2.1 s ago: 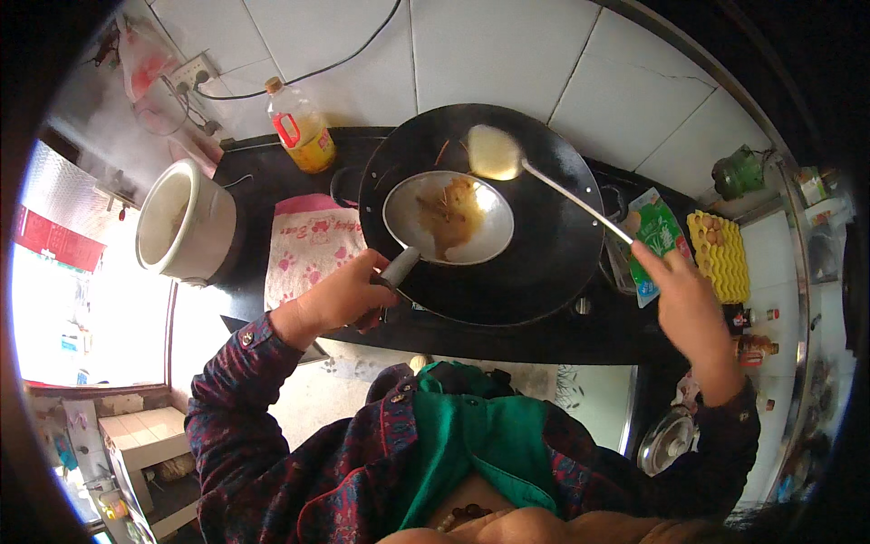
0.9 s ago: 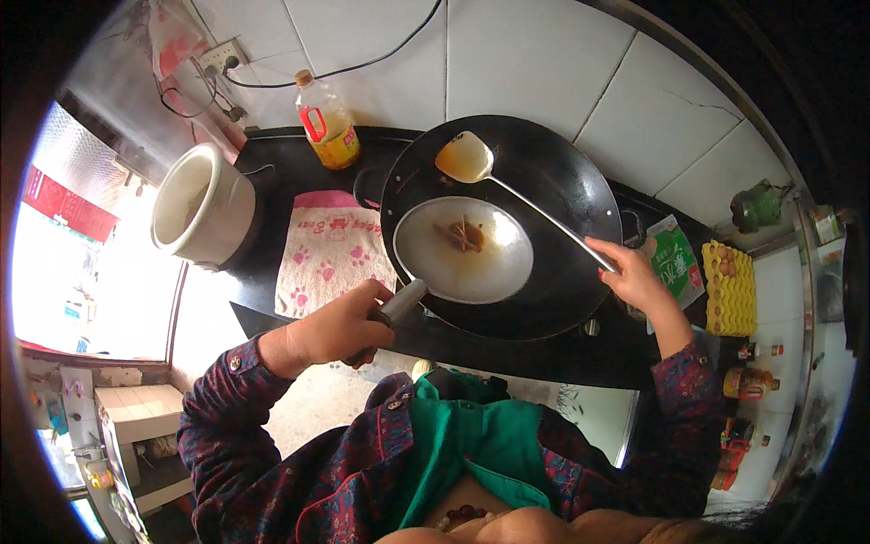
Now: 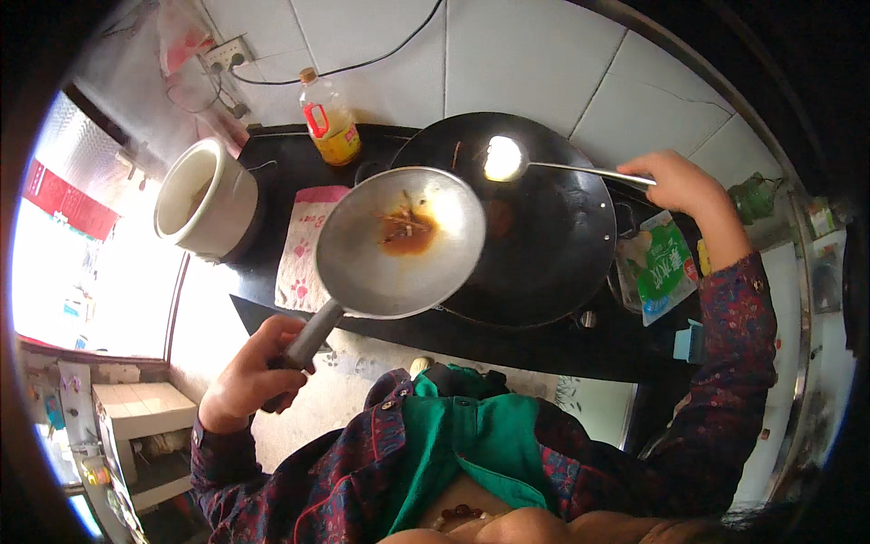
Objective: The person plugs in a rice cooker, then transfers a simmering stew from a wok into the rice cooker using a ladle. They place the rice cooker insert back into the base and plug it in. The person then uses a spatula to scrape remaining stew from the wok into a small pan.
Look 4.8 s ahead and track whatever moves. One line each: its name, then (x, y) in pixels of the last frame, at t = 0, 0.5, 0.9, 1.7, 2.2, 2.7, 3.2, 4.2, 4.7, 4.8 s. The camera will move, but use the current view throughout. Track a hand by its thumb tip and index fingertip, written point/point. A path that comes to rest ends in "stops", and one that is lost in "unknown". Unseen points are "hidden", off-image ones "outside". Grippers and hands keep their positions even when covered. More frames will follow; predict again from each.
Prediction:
metal ladle pan with grey handle: (398, 245) (333, 313) (347, 298) (336, 287) (339, 289) (348, 281) (299, 280) (406, 236) (444, 215) (443, 215)
long metal spatula: (531, 163) (456, 205) (425, 204) (374, 228) (301, 259) (574, 258) (511, 224) (508, 162) (517, 171) (511, 169)
left hand: (303, 381)/(307, 332) (294, 422)/(285, 392) (292, 384)/(293, 352) (277, 344)/(287, 317) (278, 338)/(291, 311) (287, 363)/(291, 333) (270, 391)/(264, 362) (322, 343)/(325, 305) (363, 307)/(369, 273) (364, 309)/(369, 273)
right hand: (655, 187)/(624, 170) (611, 205)/(574, 186) (585, 244)/(549, 214) (464, 174)/(455, 173) (480, 147)/(410, 143) (715, 299)/(697, 276) (627, 286)/(612, 268) (648, 257)/(632, 227) (671, 321)/(665, 280) (672, 328)/(667, 287)

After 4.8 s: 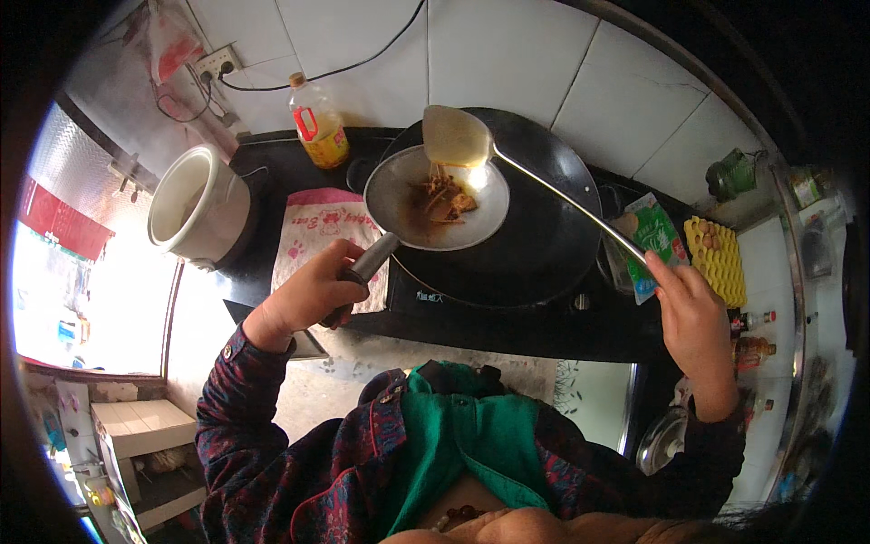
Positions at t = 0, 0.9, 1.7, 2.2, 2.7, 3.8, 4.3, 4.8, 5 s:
metal ladle pan with grey handle: (435, 201) (374, 185) (397, 209) (425, 189) (391, 193) (349, 300) (365, 294) stops
long metal spatula: (498, 154) (518, 228) (481, 128) (482, 153) (591, 193) (482, 196) (423, 196) (387, 244) (401, 217)
left hand: (363, 295)/(365, 262) (307, 310)/(303, 269) (325, 317)/(323, 281) (350, 290)/(353, 255) (317, 322)/(314, 282) (337, 415)/(322, 387) (353, 398)/(340, 370) stops
right hand: (664, 293)/(654, 252) (632, 276)/(617, 258) (607, 225)/(593, 197) (659, 274)/(645, 235) (697, 206)/(681, 188) (595, 131)/(573, 130) (566, 93)/(541, 92) (557, 128)/(499, 130) (596, 121)/(549, 114)

